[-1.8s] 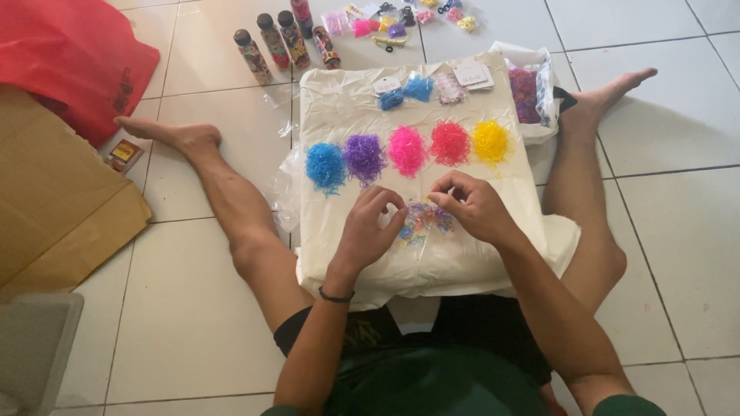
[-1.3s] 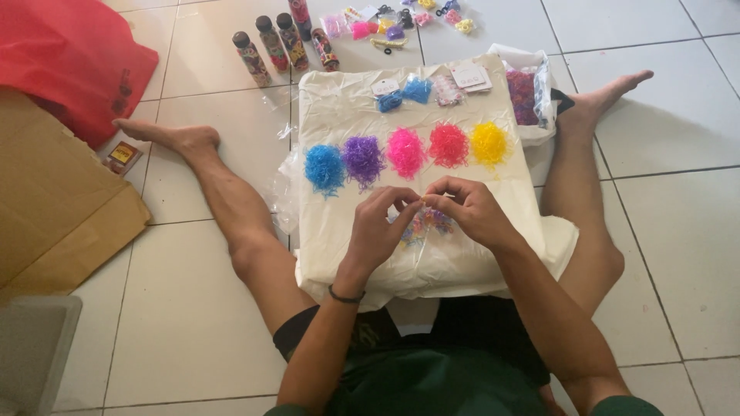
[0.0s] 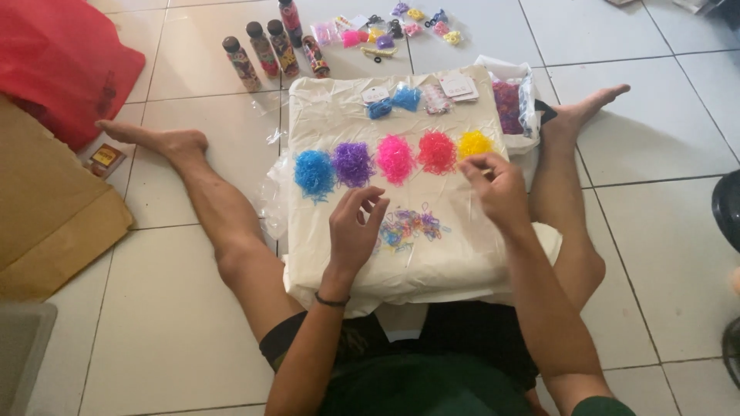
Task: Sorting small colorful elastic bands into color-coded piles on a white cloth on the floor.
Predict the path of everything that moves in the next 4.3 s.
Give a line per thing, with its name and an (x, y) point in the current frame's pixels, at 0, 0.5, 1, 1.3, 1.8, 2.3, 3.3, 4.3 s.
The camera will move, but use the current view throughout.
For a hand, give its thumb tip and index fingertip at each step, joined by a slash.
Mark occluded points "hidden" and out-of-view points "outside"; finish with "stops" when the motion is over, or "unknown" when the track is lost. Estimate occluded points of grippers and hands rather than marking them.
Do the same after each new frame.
small bunch of yellow elastic bands: (461, 163) (489, 141) hidden hidden hidden hidden hidden hidden
left hand: (386, 199)/(384, 192) (376, 201)/(379, 195) (376, 201)/(381, 197) (378, 201)/(383, 197) (378, 201)/(383, 197) (381, 202)/(385, 198) (384, 206)/(387, 206) (390, 208)/(392, 206)
right hand: (460, 166)/(460, 163) (493, 145)/(490, 141) (475, 174)/(473, 166) (422, 234)/(419, 221) (409, 242)/(405, 236) (414, 227)/(414, 222) (408, 235)/(402, 228) (408, 213)/(410, 212)

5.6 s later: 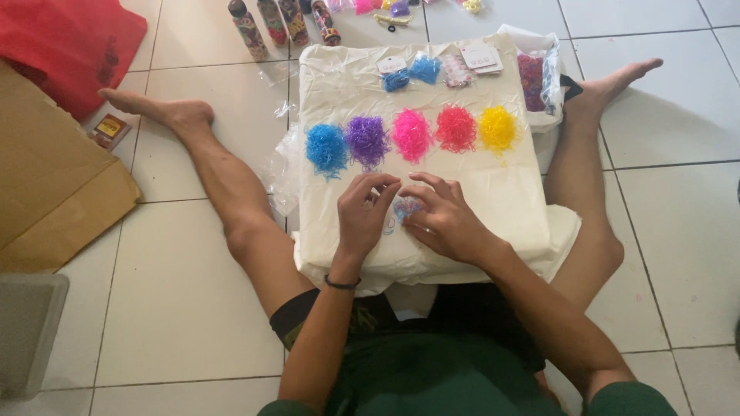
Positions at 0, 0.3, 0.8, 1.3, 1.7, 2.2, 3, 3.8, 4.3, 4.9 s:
right hand: (404, 224)/(409, 224) (418, 200)/(417, 196) (413, 192)/(408, 187) (421, 196)/(406, 192) (409, 204)/(406, 198) (405, 206)/(405, 203) (403, 207)/(405, 204) (419, 193)/(418, 190) (415, 193)/(413, 189) (412, 197)/(413, 192)

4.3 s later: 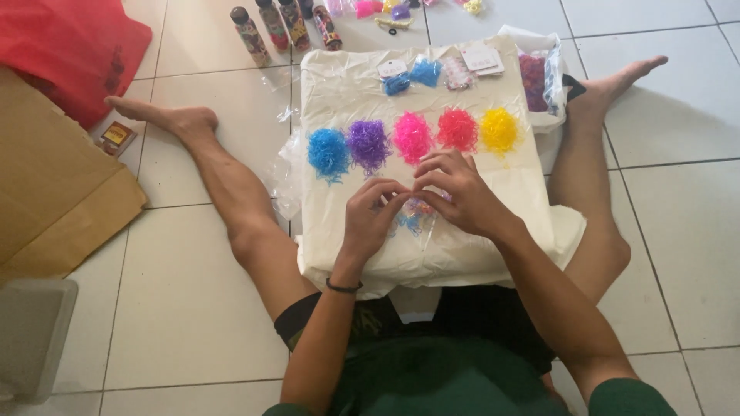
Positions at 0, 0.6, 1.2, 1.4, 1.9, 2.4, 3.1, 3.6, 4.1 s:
small bunch of yellow elastic bands: (412, 193) (406, 192) (401, 190) (400, 187) (394, 183) (400, 190) (406, 196) (501, 134) hidden
left hand: (407, 193)/(409, 187) (400, 189)/(404, 188) (397, 189)/(400, 187) (393, 188)/(396, 183) (387, 186)/(389, 177) (398, 192)/(397, 178) (404, 197)/(402, 184) (395, 189)/(394, 181) (386, 183)/(387, 178)
right hand: (416, 196)/(414, 192) (413, 200)/(415, 196) (405, 195)/(402, 191) (404, 192)/(401, 191) (401, 186)/(397, 183) (404, 189)/(400, 187) (407, 199)/(404, 196) (504, 135)/(504, 131) (495, 146)/(497, 142)

